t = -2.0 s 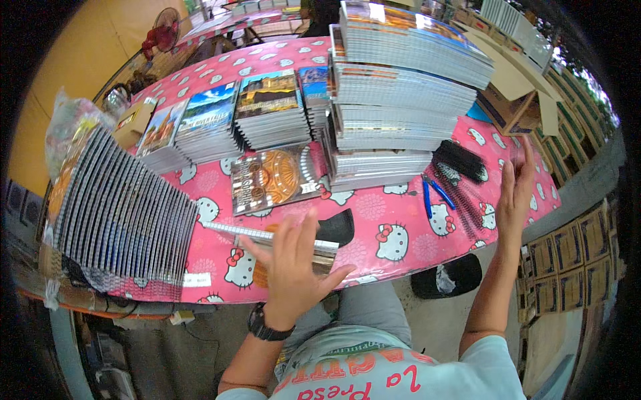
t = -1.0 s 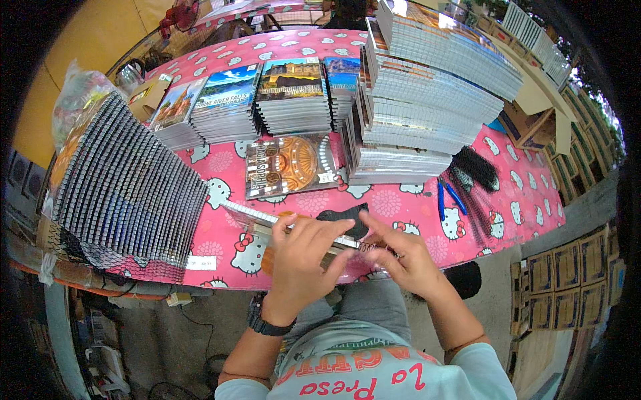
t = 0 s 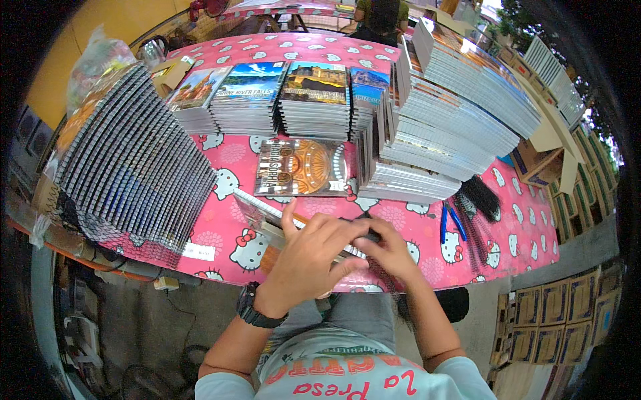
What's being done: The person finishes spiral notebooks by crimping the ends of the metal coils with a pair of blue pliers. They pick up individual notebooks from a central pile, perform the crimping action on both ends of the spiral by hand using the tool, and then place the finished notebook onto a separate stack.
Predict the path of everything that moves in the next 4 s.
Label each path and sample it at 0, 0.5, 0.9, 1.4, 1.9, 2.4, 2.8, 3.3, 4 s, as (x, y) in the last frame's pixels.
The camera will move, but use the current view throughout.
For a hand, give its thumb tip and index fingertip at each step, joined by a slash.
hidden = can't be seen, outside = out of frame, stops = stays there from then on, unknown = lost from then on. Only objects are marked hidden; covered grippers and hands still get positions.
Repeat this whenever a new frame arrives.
orange Hagia Sophia notebook: (292, 231) (288, 234) (288, 234) (290, 236) (298, 229) (310, 232) (320, 238) (334, 267) (318, 264)
black rubber pad: (365, 230) (370, 230) (352, 226) (336, 212) (314, 200) (303, 197) hidden hidden hidden
black spiral coil: (379, 268) (361, 259) (358, 255) (334, 241) (322, 233) (318, 236) (336, 230) (344, 245) (322, 224)
left hand: (357, 259)/(358, 243) (331, 254)/(326, 216) (332, 253)/(319, 197) (317, 245)/(288, 186) (266, 211)/(242, 180) (258, 207)/(252, 186) (282, 201)/(282, 181) (331, 221)/(325, 211) (327, 207)/(317, 194)
right hand: (355, 246)/(360, 221) (384, 247)/(365, 232) (370, 242)/(355, 223) (352, 229)/(340, 212) (320, 218)/(315, 194) (316, 199)/(297, 193) (334, 210)/(330, 184) (326, 228)/(344, 209) (328, 207)/(331, 195)

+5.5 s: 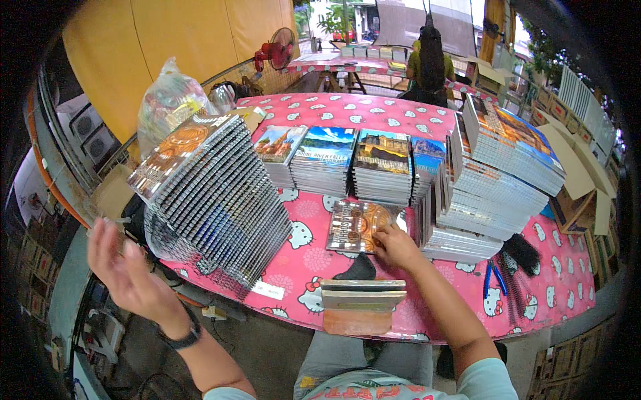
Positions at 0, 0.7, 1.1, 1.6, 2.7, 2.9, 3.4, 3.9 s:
orange Hagia Sophia notebook: (365, 227) (338, 283) (377, 276) (372, 275) (342, 287) (340, 288) (353, 282) (353, 280)
black spiral coil: hidden hidden hidden hidden (505, 264) (515, 259) (427, 308) (420, 304)
left hand: (124, 242)/(107, 223) (290, 268)/(298, 261) (317, 282)/(311, 266) (314, 283)/(305, 268) (287, 249)/(291, 241) (282, 251)/(276, 232) (397, 304)/(389, 272) (392, 304)/(399, 290)
right hand: (378, 247)/(377, 238) (370, 318)/(360, 302) (409, 292)/(410, 285) (407, 295)/(408, 289) (503, 266)/(508, 263) (518, 258)/(522, 252) (438, 315)/(432, 295) (418, 308)/(412, 295)

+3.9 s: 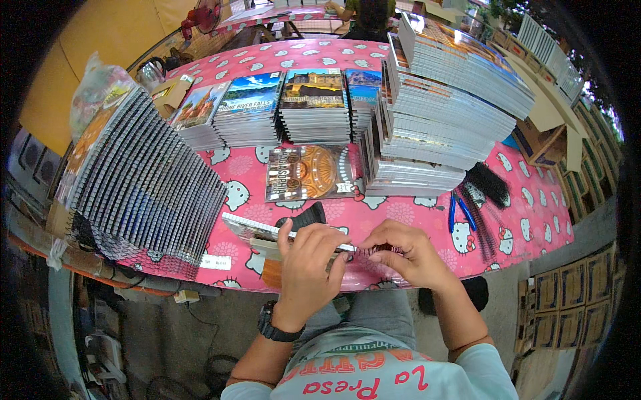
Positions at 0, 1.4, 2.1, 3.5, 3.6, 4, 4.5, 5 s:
orange Hagia Sophia notebook: (280, 238) (282, 236) (285, 241) (292, 237) (299, 239) (305, 237) (309, 235) (312, 239)
black rubber pad: (306, 216) (384, 240) (371, 215) (340, 200) (350, 214) (331, 201) (324, 203) (313, 201)
black spiral coil: (376, 252) (391, 264) (364, 247) (351, 239) (362, 247) (358, 235) (345, 232) (337, 236)
left hand: (343, 256)/(347, 239) (353, 252)/(350, 239) (325, 252)/(313, 231) (282, 239)/(225, 213) (283, 239)/(234, 218) (277, 236)/(241, 217) (280, 233)/(246, 214) (279, 239)/(246, 219)
right hand: (374, 257)/(364, 242) (385, 262)/(378, 231) (386, 219)/(360, 221) (338, 215)/(342, 199) (348, 217)/(334, 211) (337, 210)/(333, 203) (328, 211)/(319, 200) (304, 211)/(296, 199)

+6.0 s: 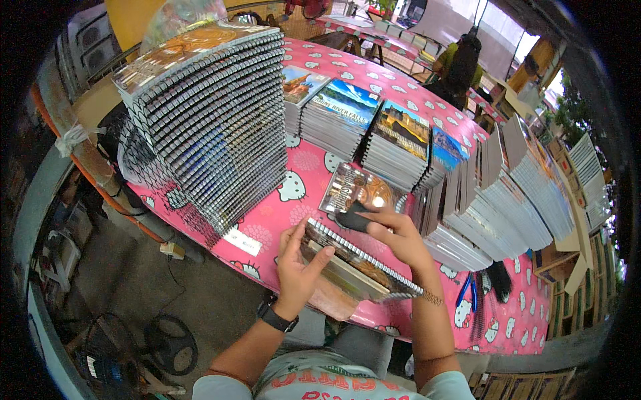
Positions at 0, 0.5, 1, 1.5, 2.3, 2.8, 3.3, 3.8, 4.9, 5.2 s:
orange Hagia Sophia notebook: (356, 261) (362, 263) (387, 273) (372, 282) (368, 98) (204, 56) (201, 56) (179, 40) stops
orange Hagia Sophia notebook: (365, 194) (365, 194) (365, 194) (365, 194) (365, 194) (365, 194) (365, 194) (365, 194) (393, 190) (377, 273)
black rubber pad: (356, 219) (423, 279) (409, 281) (409, 281) (409, 281) (409, 281) (409, 281) (409, 281) (431, 289) (447, 287)
black spiral coil: (371, 260) (368, 259) (395, 264) (379, 270) (452, 156) (223, 71) (218, 70) (197, 52) stops
left hand: (329, 248)/(306, 217) (318, 233)/(316, 212) (384, 265)/(388, 249) (383, 272)/(383, 261) (281, 207)/(265, 165) (135, 61)/(136, 58) (120, 66)/(133, 58) (214, 228)/(210, 223) (342, 175)/(338, 147) (331, 239)/(307, 209)
right hand: (367, 234)/(357, 220) (409, 298)/(418, 275) (398, 280)/(413, 261) (389, 277)/(400, 268) (511, 56)/(495, 45) (276, 24)/(274, 28) (277, 21)/(275, 22) outside (413, 294)/(426, 271) (392, 298)/(404, 288)

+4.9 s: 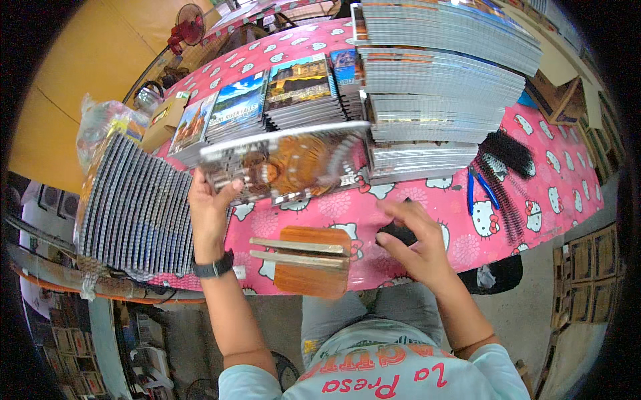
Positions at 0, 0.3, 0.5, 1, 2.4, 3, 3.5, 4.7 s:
orange Hagia Sophia notebook: (283, 163) (301, 257) (298, 259) (293, 236) (288, 242) (274, 251) stops
black spiral coil: hidden hidden hidden hidden (514, 179) (367, 247) (371, 253) (376, 263)
left hand: (242, 182)/(225, 162) (241, 253)/(212, 242) (241, 252)/(217, 241) (249, 246)/(236, 224) (369, 252)/(351, 222) (337, 262)/(336, 251) (341, 264)/(341, 259) (349, 268)/(344, 255)
right hand: (384, 244)/(382, 213) (358, 262)/(358, 249) (361, 268)/(357, 256) (352, 272)/(354, 238) (516, 165)/(515, 155) (383, 255)/(368, 236) (382, 258)/(372, 243) (395, 234)/(392, 201)

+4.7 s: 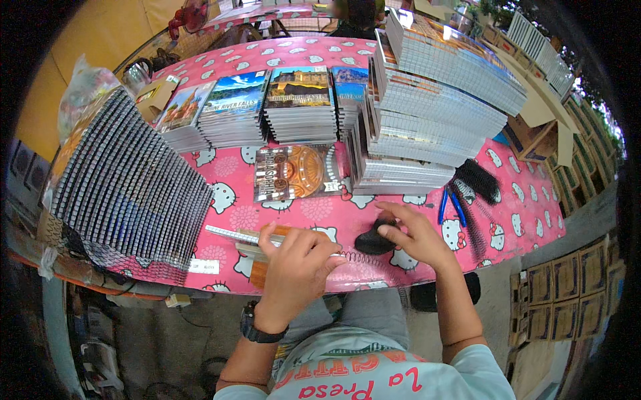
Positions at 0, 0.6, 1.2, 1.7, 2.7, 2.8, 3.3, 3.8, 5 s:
orange Hagia Sophia notebook: (265, 243) (269, 238) (275, 241) (277, 242) (286, 239) (284, 236) (291, 237) (294, 236) (301, 255)
black rubber pad: (377, 238) (363, 221) (374, 217) (359, 227) (325, 223) (310, 210) (296, 211) (278, 206) hidden
black spiral coil: (366, 260) (370, 247) (357, 247) (358, 249) (345, 248) (347, 239) (330, 237) (313, 233) (306, 234)
left hand: (340, 263)/(336, 251) (345, 251)/(336, 237) (327, 249)/(311, 234) (318, 254)/(311, 239) (252, 235)/(227, 210) (247, 231)/(225, 208) (251, 231)/(223, 207) (246, 228)/(232, 208) (299, 242)/(287, 227)
right hand: (379, 238)/(377, 209) (386, 221)/(357, 217) (411, 206)/(359, 218) (373, 224)/(347, 220) (360, 222)/(326, 220) (323, 221)/(320, 206) (311, 219)/(299, 208) (299, 204)/(284, 204) (305, 247)/(304, 227)

